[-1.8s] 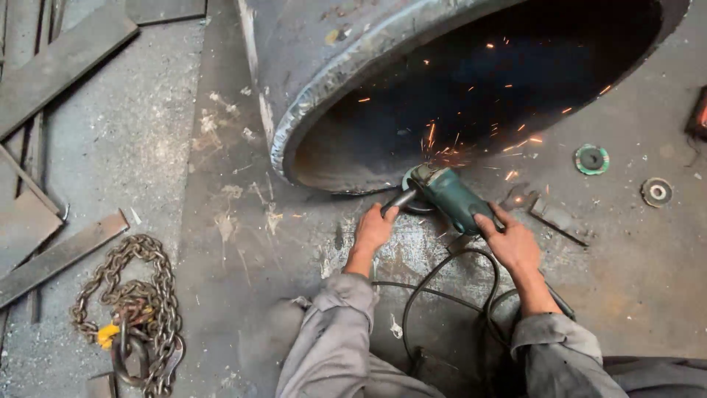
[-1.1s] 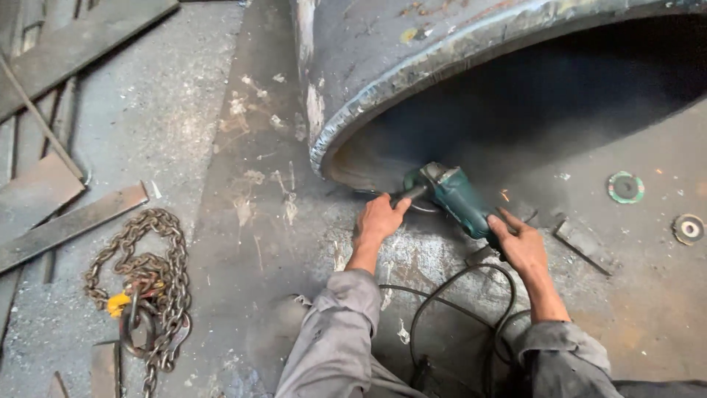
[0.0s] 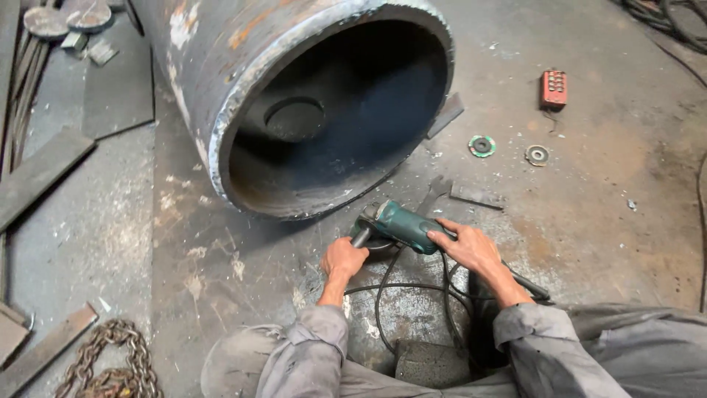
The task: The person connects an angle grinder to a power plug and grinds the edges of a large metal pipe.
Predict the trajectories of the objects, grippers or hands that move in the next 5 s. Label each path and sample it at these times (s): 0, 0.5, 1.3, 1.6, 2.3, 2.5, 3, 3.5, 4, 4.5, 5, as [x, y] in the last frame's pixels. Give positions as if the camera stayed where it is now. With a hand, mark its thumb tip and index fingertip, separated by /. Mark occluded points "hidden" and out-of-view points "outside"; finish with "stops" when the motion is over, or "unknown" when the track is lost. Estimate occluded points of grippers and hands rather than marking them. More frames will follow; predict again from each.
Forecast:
green corded angle grinder: [404, 226] [416, 199] [427, 179] [427, 179] [428, 170] [427, 172] [422, 176] [400, 179] [372, 178] [380, 186] [412, 178]
left hand: [363, 252]/[356, 247] [386, 240]/[379, 242] [417, 225]/[413, 231] [415, 223]/[410, 230] [420, 206]/[415, 210] [421, 206]/[415, 209] [414, 211]/[406, 212] [383, 213]/[376, 213] [355, 207]/[345, 211] [365, 214]/[355, 217] [398, 211]/[389, 213]
right hand: [431, 235]/[439, 220] [442, 199]/[446, 179] [455, 168]/[442, 148] [453, 170]/[447, 147] [447, 173]/[439, 147] [445, 176]/[440, 149] [440, 179]/[437, 153] [421, 180]/[419, 157] [396, 177]/[395, 157] [408, 185]/[407, 167] [437, 182]/[438, 156]

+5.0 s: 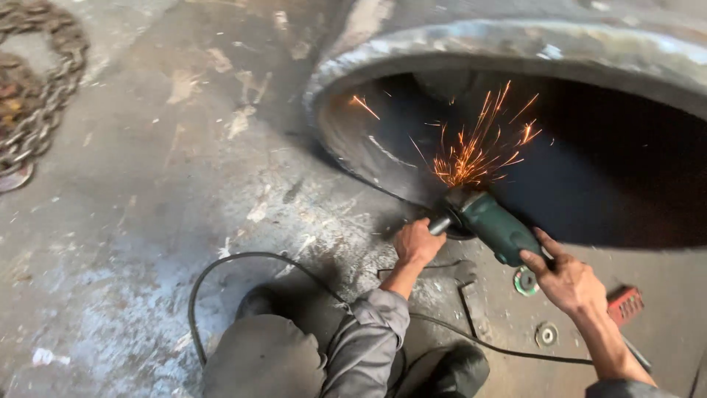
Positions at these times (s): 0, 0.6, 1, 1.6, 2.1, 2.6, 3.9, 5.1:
green corded angle grinder: [493, 224] [477, 223] [476, 238] [472, 249] [464, 251] [454, 248] [492, 249] [581, 274]
left hand: [444, 236]/[430, 228] [426, 230]/[415, 221] [425, 235]/[417, 225] [420, 241]/[412, 231] [408, 240]/[403, 231] [399, 234]/[393, 228] [436, 248]/[422, 234] [517, 276]/[500, 269]
right hand: [522, 255]/[539, 231] [504, 253]/[515, 224] [504, 271]/[515, 244] [492, 287]/[506, 261] [484, 290]/[493, 263] [474, 283]/[483, 258] [514, 288]/[530, 263] [630, 311]/[650, 287]

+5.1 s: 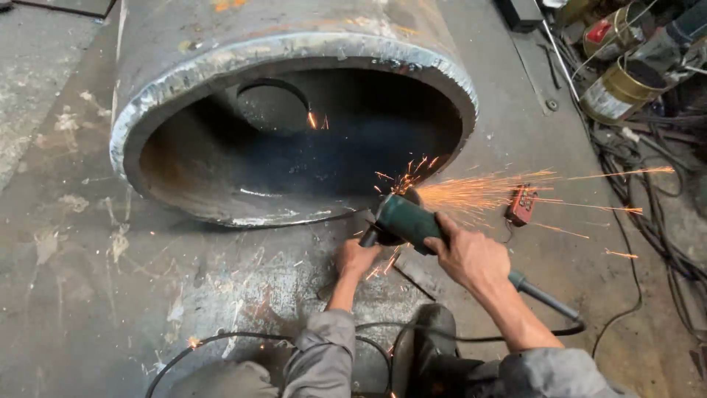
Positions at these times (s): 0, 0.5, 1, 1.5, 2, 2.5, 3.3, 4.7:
green corded angle grinder: [411, 222] [433, 215] [441, 202] [434, 200] [424, 204] [412, 202] [383, 214] [407, 225]
left hand: [381, 246]/[371, 246] [411, 238]/[404, 244] [417, 226]/[412, 233] [410, 227]/[405, 235] [398, 229]/[392, 235] [388, 226]/[382, 228] [351, 240]/[340, 243] [352, 219]/[343, 207]
right hand: [428, 239]/[442, 211] [451, 244]/[461, 205] [456, 230]/[463, 189] [448, 223]/[453, 185] [438, 230]/[444, 194] [429, 225]/[436, 190] [408, 227]/[414, 201] [426, 258]/[439, 243]

